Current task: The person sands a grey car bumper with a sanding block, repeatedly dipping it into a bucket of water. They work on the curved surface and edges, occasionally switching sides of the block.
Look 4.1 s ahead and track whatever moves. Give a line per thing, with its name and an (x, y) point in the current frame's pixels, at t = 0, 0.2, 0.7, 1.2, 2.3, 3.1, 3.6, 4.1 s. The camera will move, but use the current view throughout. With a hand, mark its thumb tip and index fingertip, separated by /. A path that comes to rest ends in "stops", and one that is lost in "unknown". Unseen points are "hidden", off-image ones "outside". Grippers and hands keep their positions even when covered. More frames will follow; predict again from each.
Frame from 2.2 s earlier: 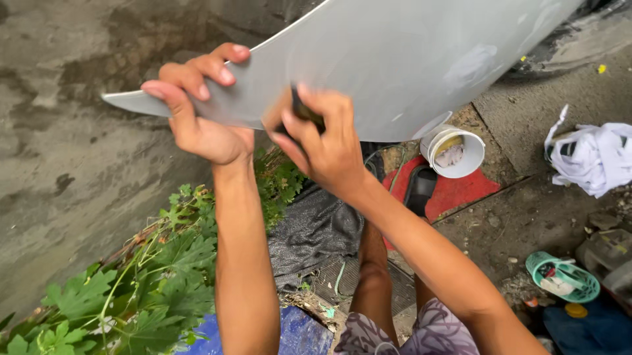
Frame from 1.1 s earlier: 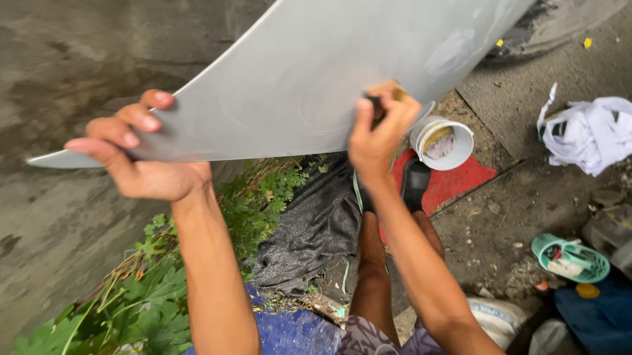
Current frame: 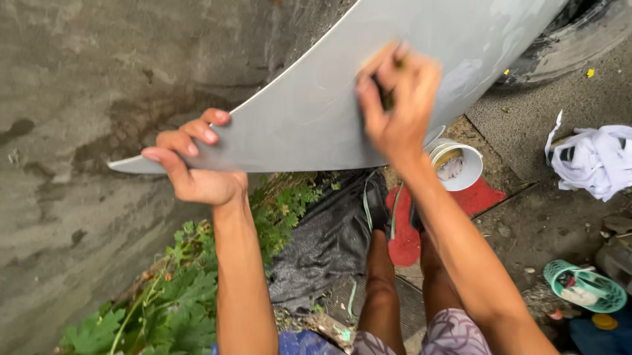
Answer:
sanding block with black sandpaper: (383, 77) (282, 72) (316, 118) (411, 92) (405, 49) outside outside (376, 45)
left hand: (142, 157)/(190, 150) (144, 157)/(191, 151) (143, 159)/(189, 153) (134, 164)/(181, 157) (164, 176)/(184, 163) (307, 20)/(295, 56) (308, 19)/(297, 57) (314, 15)/(302, 55)
right hand: (340, 81)/(356, 65) (297, 106)/(311, 89) (320, 130)/(329, 119) (386, 75)/(406, 70) (392, 52)/(413, 40) outside (372, 8)/outside (384, 50)/(395, 28)

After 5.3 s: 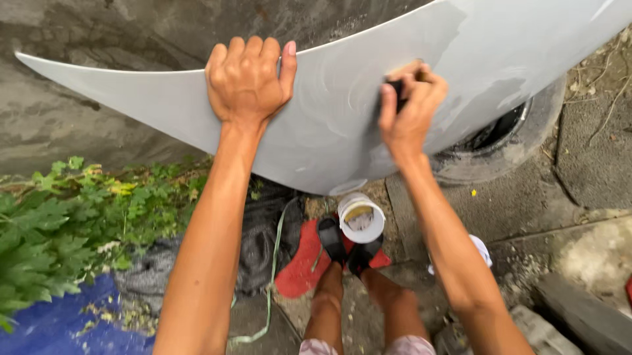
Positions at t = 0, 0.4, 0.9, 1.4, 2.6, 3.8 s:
sanding block with black sandpaper: (402, 84) (429, 88) (415, 96) (419, 81) (387, 124) (359, 189)
left hand: (290, 42)/(267, 68) (312, 97)/(299, 65) (302, 155)/(257, 161) (295, 156)/(285, 146) (316, 164)/(321, 158) (331, 168)/(336, 152)
right hand: (384, 97)/(401, 87) (407, 91)/(419, 85) (392, 98)/(404, 94) (402, 93)/(411, 86) (371, 130)/(381, 128) (357, 198)/(359, 195)

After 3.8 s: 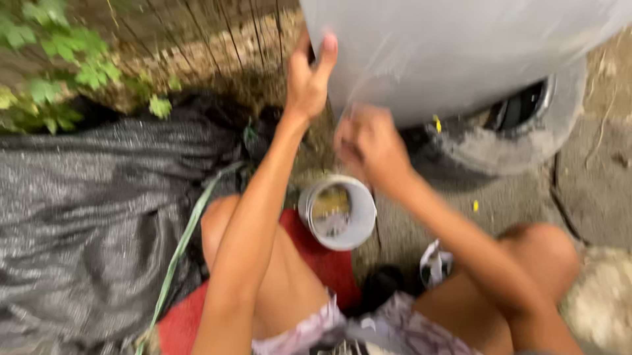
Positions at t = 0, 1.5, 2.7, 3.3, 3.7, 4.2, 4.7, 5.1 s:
sanding block with black sandpaper: (355, 130) outside (443, 80) (532, 55) (525, 68) (518, 80) (502, 72) (469, 95)
left hand: (331, 44)/(338, 39) (310, 39)/(316, 61) (293, 41)/(301, 61) (288, 41)/(297, 63) (285, 42)/(295, 61) (279, 43)/(286, 71) (278, 45)/(286, 67) (284, 45)/(292, 66)
right hand: (348, 152)/(356, 139) outside (432, 68)/(447, 65) (531, 25)/(538, 32) (527, 39)/(534, 43) (518, 60)/(521, 72) (488, 67)/(494, 74) (447, 87)/(460, 94)

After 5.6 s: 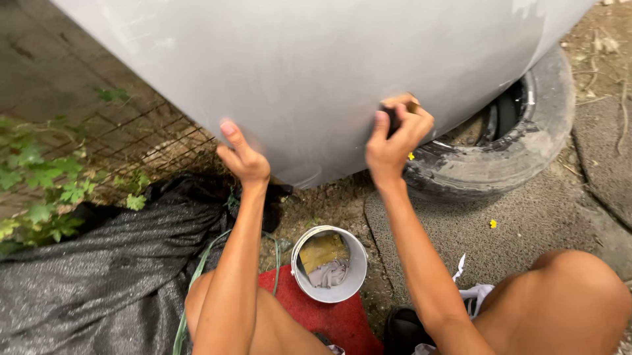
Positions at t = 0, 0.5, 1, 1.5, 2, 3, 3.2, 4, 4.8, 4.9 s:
sanding block with black sandpaper: (396, 112) (318, 142) (310, 149) (296, 118) (262, 97) (317, 149) (349, 163) (377, 161) (406, 144) (410, 142)
left hand: (227, 127)/(250, 138) (243, 117)/(256, 109) (245, 110)/(239, 106) (244, 117)/(242, 130) (212, 114)/(242, 122) (231, 110)/(247, 125) (231, 109)/(245, 126) (215, 114)/(228, 135) (189, 115)/(218, 130) (183, 114)/(216, 128)
right hand: (371, 125)/(388, 120) (319, 166)/(320, 162) (317, 171)/(314, 167) (304, 150)/(296, 147) (274, 144)/(263, 133) (325, 181)/(315, 178) (352, 185)/(338, 184) (357, 155)/(379, 154) (418, 123)/(427, 131) (429, 116)/(434, 127)

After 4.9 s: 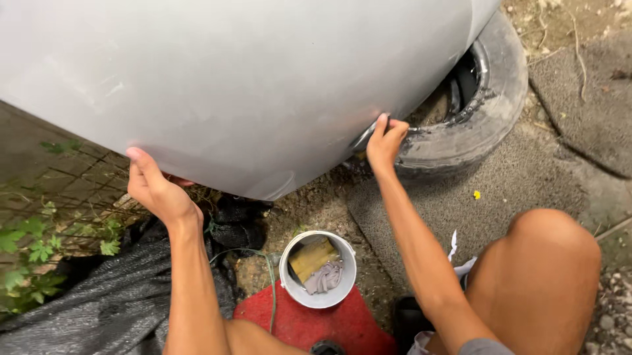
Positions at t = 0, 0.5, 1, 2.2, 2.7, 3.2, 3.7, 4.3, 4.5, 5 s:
sanding block with black sandpaper: (373, 133) (399, 122) (260, 134) (286, 28) (218, 101) (253, 107) (266, 125) (257, 123) (254, 124) (255, 128)
left hand: (129, 152)/(169, 159) (134, 151)/(146, 142) (126, 160)/(131, 141) (159, 147)/(173, 121) (186, 140)/(169, 144) (265, 135)/(232, 116) (259, 129)/(255, 113) (278, 135)/(259, 116) (267, 135)/(256, 118) (257, 144)/(256, 125)
right hand: (385, 105)/(394, 114) (413, 92)/(408, 106) (253, 141)/(255, 137) (264, 58)/(277, 63) (218, 123)/(213, 99) (246, 124)/(258, 89) (275, 113)/(287, 110) (269, 120)/(270, 118) (270, 122)/(269, 122) (300, 114)/(309, 86)

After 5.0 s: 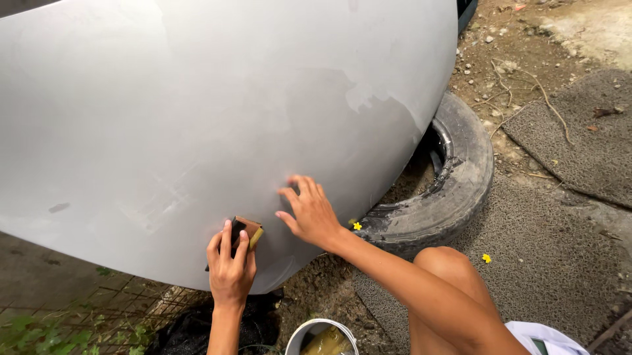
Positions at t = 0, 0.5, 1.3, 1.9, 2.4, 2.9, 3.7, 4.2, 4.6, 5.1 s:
sanding block with black sandpaper: (244, 235) (133, 189) (229, 242) (236, 255) (170, 221) (199, 224) (225, 226) (250, 262) (273, 284) (280, 284)
left hand: (248, 247)/(243, 232) (143, 199)/(127, 186) (207, 232)/(206, 224) (230, 246)/(224, 237) (168, 224)/(159, 216) (197, 235)/(192, 229) (217, 222)/(209, 219) (238, 258)/(236, 254) (288, 292)/(286, 285) (273, 291)/(270, 287)
right hand: (278, 217)/(282, 195) (290, 227)/(291, 171) (299, 225)/(298, 170) (289, 242)/(277, 187) (292, 243)/(280, 188) (290, 243)/(278, 188) (291, 244)/(277, 189) (304, 237)/(280, 188) stops

